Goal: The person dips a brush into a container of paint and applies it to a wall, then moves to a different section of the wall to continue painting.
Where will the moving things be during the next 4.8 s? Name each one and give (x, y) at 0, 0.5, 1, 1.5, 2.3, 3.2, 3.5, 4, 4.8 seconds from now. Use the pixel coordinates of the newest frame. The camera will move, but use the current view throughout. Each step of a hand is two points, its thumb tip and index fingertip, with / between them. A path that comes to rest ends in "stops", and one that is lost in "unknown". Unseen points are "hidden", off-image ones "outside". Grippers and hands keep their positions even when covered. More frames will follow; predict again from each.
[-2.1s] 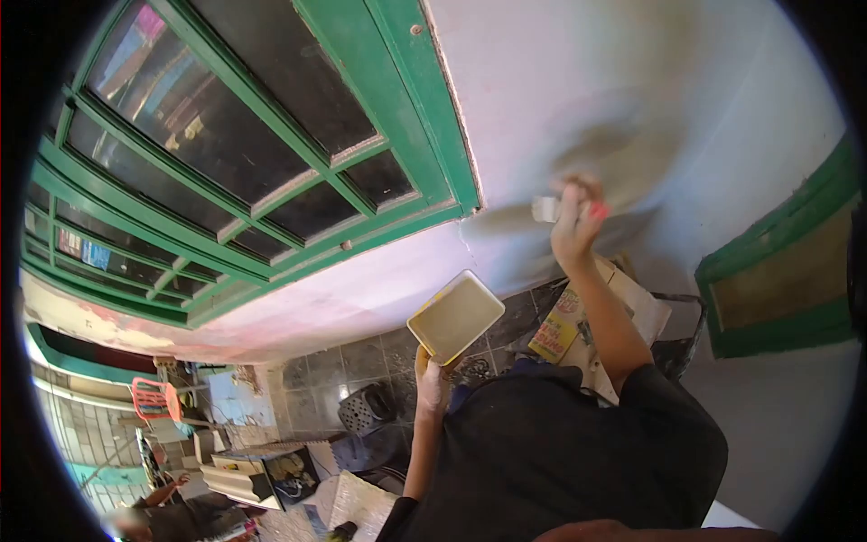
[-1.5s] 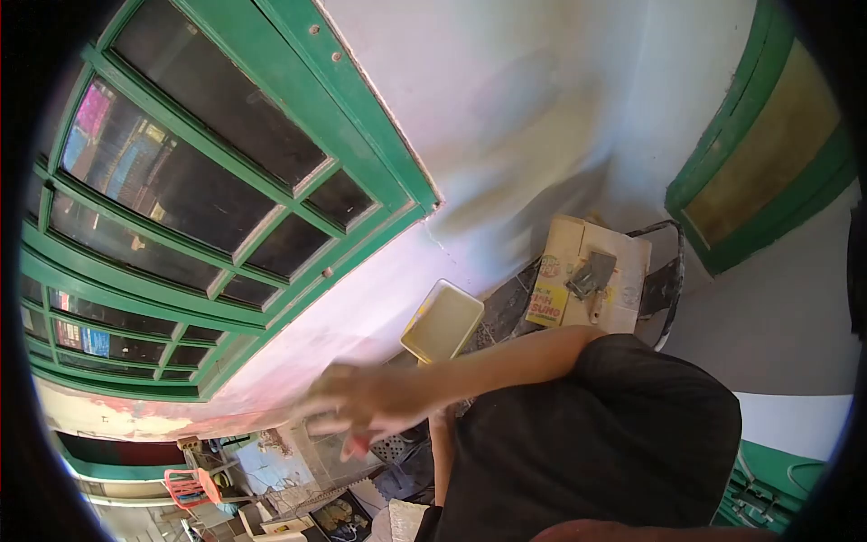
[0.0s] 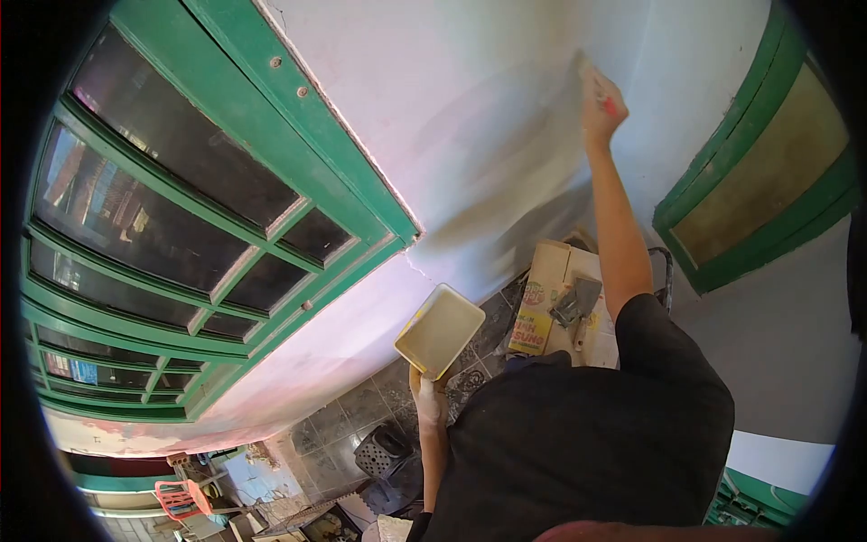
paintbrush with red-tipped handle: (596, 84) (517, 96) (403, 182) (578, 87) (567, 82) (492, 167) (530, 187) (468, 242) (461, 211)
left hand: (429, 366)/(426, 348) (435, 362)/(433, 344) (430, 371)/(428, 354) (428, 378)/(426, 365) (426, 382)/(424, 366) (423, 383)/(421, 363) (421, 378)/(418, 359) (426, 367)/(423, 350) (428, 366)/(425, 348)
right hand: (590, 75)/(593, 67) (512, 96)/(511, 91) (396, 172)/(386, 164) (563, 76)/(564, 70) (556, 70)/(556, 66) (481, 164)/(482, 153) (520, 182)/(522, 169) (464, 256)/(453, 243) (460, 227)/(450, 210)

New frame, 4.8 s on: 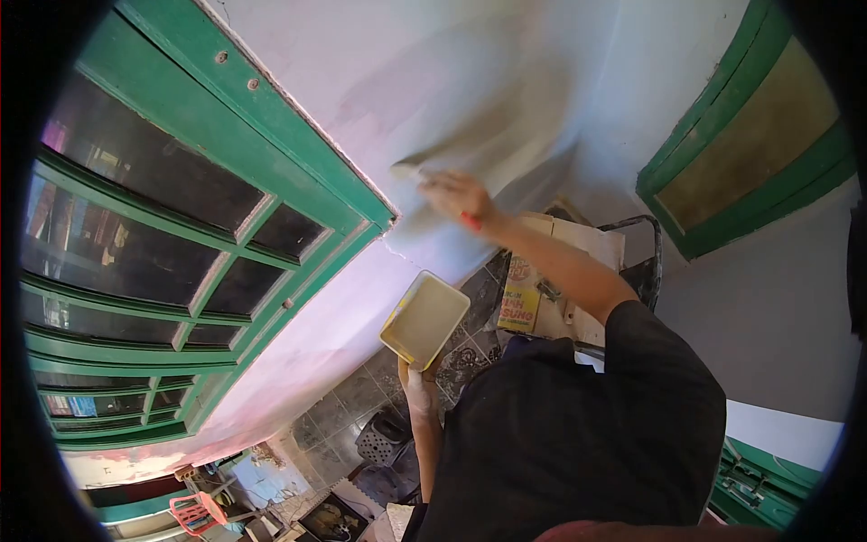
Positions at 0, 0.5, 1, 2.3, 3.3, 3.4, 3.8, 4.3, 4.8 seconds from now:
yellow rectangular paint container: (424, 321) (427, 323) (422, 328) (413, 336) (431, 317) (431, 317) (430, 317) (421, 339) (419, 347)
paintbrush with red-tipped handle: (436, 191) (415, 188) (537, 91) (468, 86) (542, 38) (482, 93) (565, 66) (445, 217) (475, 288)
left hand: (416, 356)/(411, 336) (419, 357)/(414, 337) (412, 363)/(409, 343) (408, 369)/(406, 354) (421, 353)/(419, 335) (421, 352)/(419, 334) (420, 355)/(417, 336) (414, 374)/(411, 359) (411, 383)/(411, 365)
right hand: (436, 208)/(424, 192) (407, 204)/(400, 187) (524, 80)/(526, 69) (462, 84)/(456, 72) (531, 33)/(532, 21) (466, 92)/(459, 78) (563, 61)/(563, 54) (433, 216)/(430, 203) (466, 290)/(468, 279)

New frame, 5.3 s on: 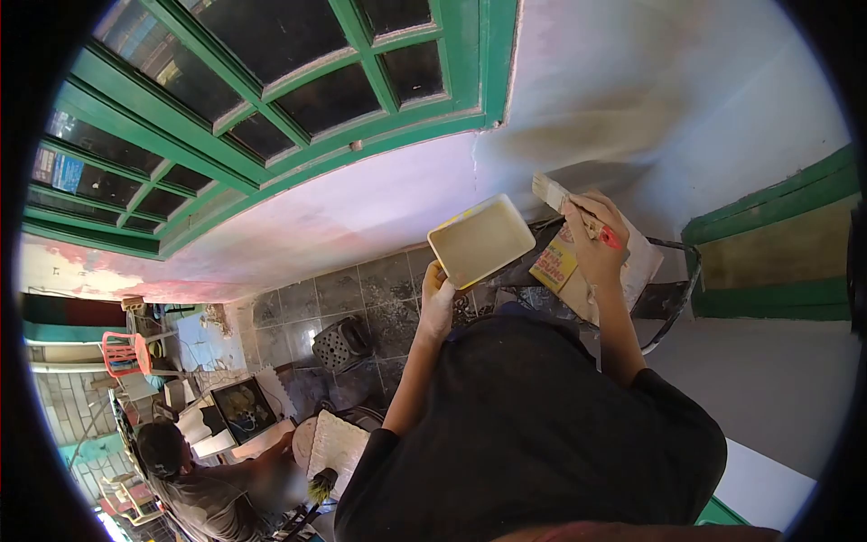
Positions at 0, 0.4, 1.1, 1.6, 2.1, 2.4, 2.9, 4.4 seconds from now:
yellow rectangular paint container: (481, 241) (481, 240) (500, 250) (501, 250) (514, 238) (533, 225) (577, 203) (611, 193)
paintbrush with red-tipped handle: (573, 209) (571, 214) (492, 266) (533, 251) (573, 232) (602, 223) (649, 204) (687, 201)
left hand: (459, 270)/(457, 259) (460, 271)/(460, 257) (479, 282)/(474, 267) (481, 277)/(475, 264) (491, 264)/(488, 250) (511, 250)/(509, 230) (556, 220)/(549, 206) (590, 206)/(579, 194)
right hand: (572, 207)/(577, 197) (571, 212)/(575, 205) (490, 273)/(486, 262) (529, 254)/(541, 248) (564, 235)/(576, 232) (597, 226)/(608, 225) (651, 199)/(653, 202) (691, 197)/(695, 200)

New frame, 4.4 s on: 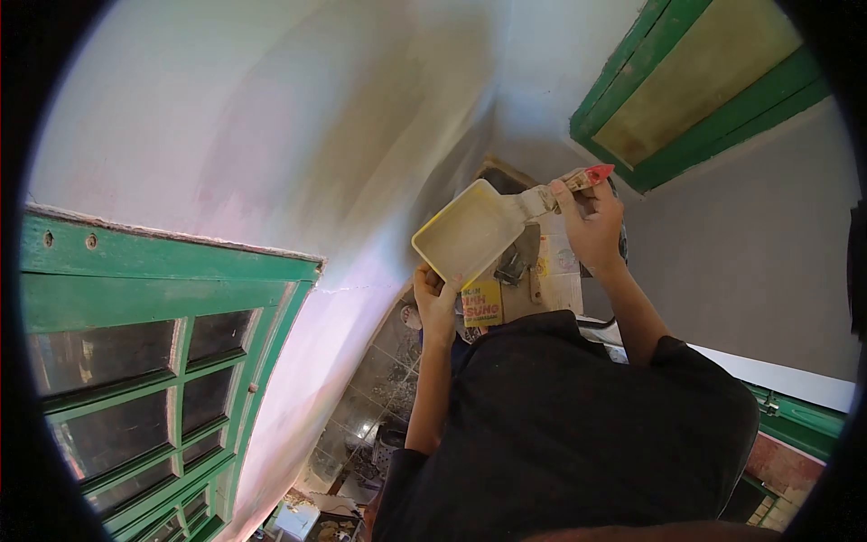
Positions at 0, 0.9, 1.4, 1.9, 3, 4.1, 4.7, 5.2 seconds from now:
yellow rectangular paint container: (467, 233) (468, 244) (464, 250) (459, 263) (424, 303) (419, 334) (412, 355) (404, 361)
paintbrush with red-tipped handle: (553, 194) (548, 205) (536, 215) (524, 225) (467, 202) (430, 165) (456, 138) (423, 179)
left hand: (457, 274)/(439, 261) (461, 285)/(443, 272) (458, 288)/(442, 277) (452, 302)/(437, 290) (424, 342)/(412, 327) (423, 370)/(409, 352) (416, 390)/(405, 372) (408, 397)/(396, 378)
right hand: (554, 187)/(562, 181) (551, 196)/(556, 192) (538, 204)/(541, 199) (533, 210)/(534, 207) (491, 202)/(475, 203) (442, 179)/(428, 162) (457, 148)/(453, 135) (444, 191)/(420, 178)

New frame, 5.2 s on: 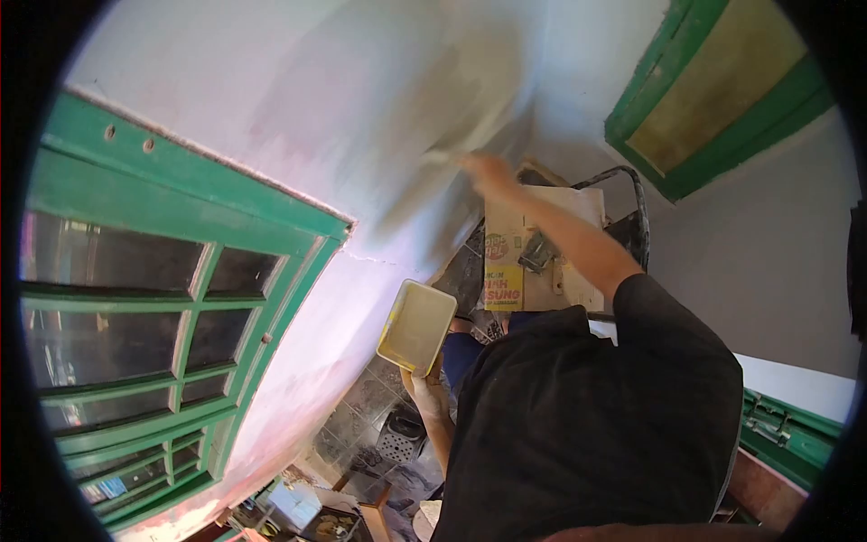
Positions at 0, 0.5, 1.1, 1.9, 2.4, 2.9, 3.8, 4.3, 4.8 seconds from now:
yellow rectangular paint container: (417, 328) (408, 340) (394, 350) (385, 361) (378, 379) (379, 369) (381, 367) (382, 364) (384, 361)
paintbrush with red-tipped handle: (455, 159) (408, 247) (472, 143) (398, 245) (483, 142) (401, 228) (444, 126) (390, 198) (405, 230)
left hand: (416, 363)/(408, 346) (411, 376)/(410, 360) (400, 386)/(396, 367) (386, 400)/(383, 378) (382, 417)/(378, 394) (378, 410)/(378, 387) (380, 405)/(378, 383) (377, 405)/(379, 380) (380, 401)/(379, 376)
right hand: (475, 172)/(452, 157) (424, 248)/(422, 243) (470, 147)/(469, 142) (404, 253)/(391, 241) (485, 146)/(480, 138) (402, 234)/(396, 226) (440, 144)/(436, 126) (399, 208)/(376, 188) (416, 235)/(393, 217)

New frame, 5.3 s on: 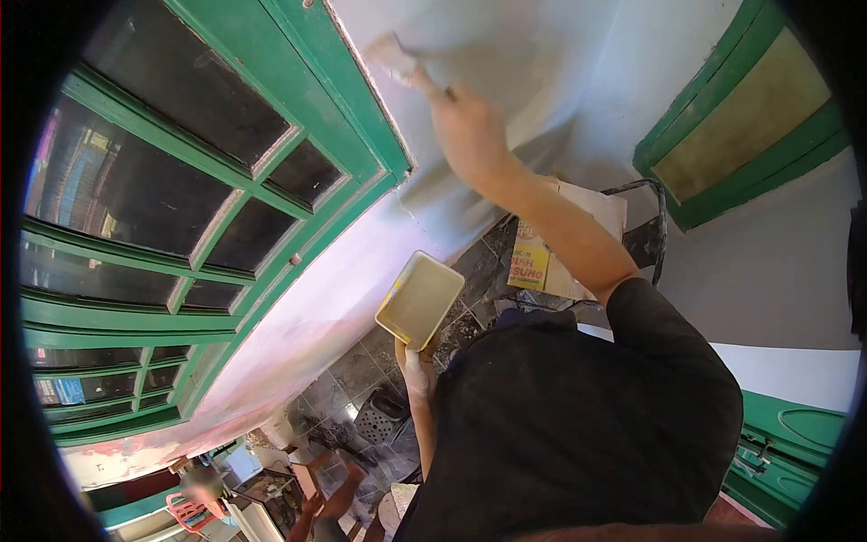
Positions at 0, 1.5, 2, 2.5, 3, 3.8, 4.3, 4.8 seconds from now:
yellow rectangular paint container: (419, 299) (430, 300) (433, 290) (457, 259) (481, 244) (458, 258) (449, 293) (422, 332)
paintbrush with red-tipped handle: (423, 83) (475, 20) (488, 97) (549, 55) (571, 60) (486, 157) (524, 130) (475, 252)
left hand: (412, 337)/(408, 318) (422, 335)/(415, 315) (423, 323)/(419, 305) (452, 291)/(440, 275) (473, 272)/(462, 256) (456, 292)/(444, 277) (448, 329)/(436, 314) (418, 369)/(414, 349)
right hand: (444, 103)/(426, 72) (483, 27)/(483, 19) (501, 93)/(502, 98) (548, 61)/(548, 68) (574, 61)/(575, 59) (492, 165)/(493, 162) (521, 134)/(523, 131) (476, 256)/(480, 252)

